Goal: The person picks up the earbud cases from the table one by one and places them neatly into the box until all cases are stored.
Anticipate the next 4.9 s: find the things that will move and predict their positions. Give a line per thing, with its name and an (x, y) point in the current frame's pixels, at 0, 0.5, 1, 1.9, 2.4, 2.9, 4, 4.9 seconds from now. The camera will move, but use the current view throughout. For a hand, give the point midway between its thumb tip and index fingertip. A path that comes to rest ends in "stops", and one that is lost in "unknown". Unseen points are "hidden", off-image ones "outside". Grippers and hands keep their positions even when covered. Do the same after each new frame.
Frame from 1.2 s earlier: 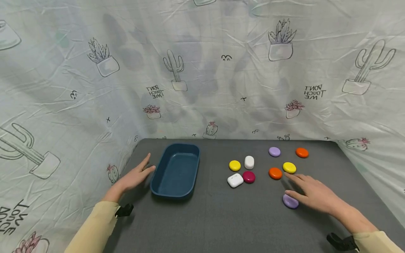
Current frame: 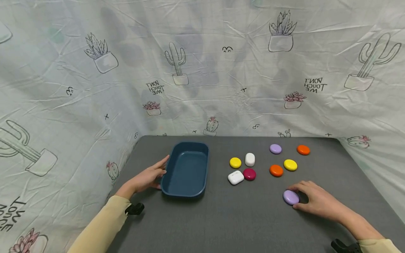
dark blue plastic box: (186, 170) (199, 173) (203, 175) stops
round lavender earbud case: (291, 197) (290, 197) (289, 194) (270, 172) (237, 161) (216, 160) (204, 173) (207, 175)
left hand: (165, 164) (177, 168) (180, 171) stops
right hand: (290, 200) (289, 200) (287, 198) (268, 175) (236, 164) (214, 162) (202, 176) (209, 171)

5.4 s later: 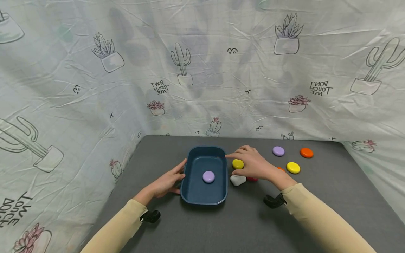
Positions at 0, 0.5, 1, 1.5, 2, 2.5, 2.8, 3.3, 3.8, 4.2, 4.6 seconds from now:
round yellow earbud case: (293, 168) (293, 168) (293, 168) (293, 168) (293, 168) (293, 168) (293, 168) (295, 160) (294, 159) (292, 153) (277, 150)
right hand: (228, 166) (259, 161) (286, 158) (294, 160) (296, 161) (293, 163) (293, 162) (292, 163) (292, 162) (289, 156) (275, 153)

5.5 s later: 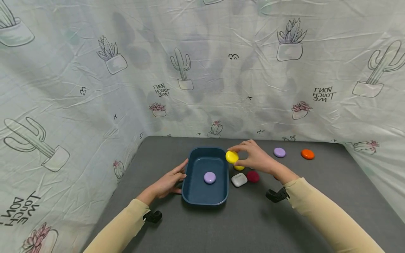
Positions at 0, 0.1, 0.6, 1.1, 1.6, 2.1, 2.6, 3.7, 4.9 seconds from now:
round yellow earbud case: (232, 157) (228, 157) (210, 161) (201, 169) (197, 175) stops
right hand: (230, 159) (226, 159) (207, 163) (198, 171) (195, 177) (200, 170) (219, 163) (277, 144) (279, 151)

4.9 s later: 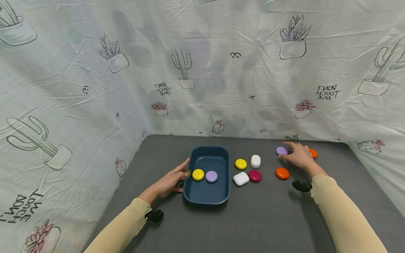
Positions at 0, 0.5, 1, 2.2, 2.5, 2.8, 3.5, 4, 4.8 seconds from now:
round lavender earbud case: (282, 151) (281, 152) (281, 152) (276, 149) (267, 147) (254, 148) (229, 157) (220, 165) (220, 170)
right hand: (281, 150) (281, 151) (281, 152) (276, 149) (267, 148) (254, 149) (227, 159) (217, 167) (218, 167)

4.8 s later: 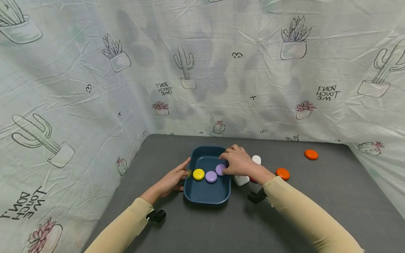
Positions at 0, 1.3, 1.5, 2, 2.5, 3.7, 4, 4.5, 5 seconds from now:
round lavender earbud case: (221, 169) (214, 164) stops
right hand: (219, 167) (242, 151) (248, 150) (264, 151) (279, 155) (282, 172) stops

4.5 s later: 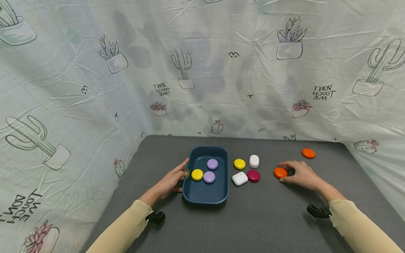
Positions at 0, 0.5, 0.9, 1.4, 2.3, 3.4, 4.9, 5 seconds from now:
round orange earbud case: (280, 173) (281, 173) (278, 172) (264, 165) (233, 160) (219, 169) stops
right hand: (279, 173) (278, 174) (276, 173) (262, 167) (231, 162) (216, 170) (256, 157) (261, 156)

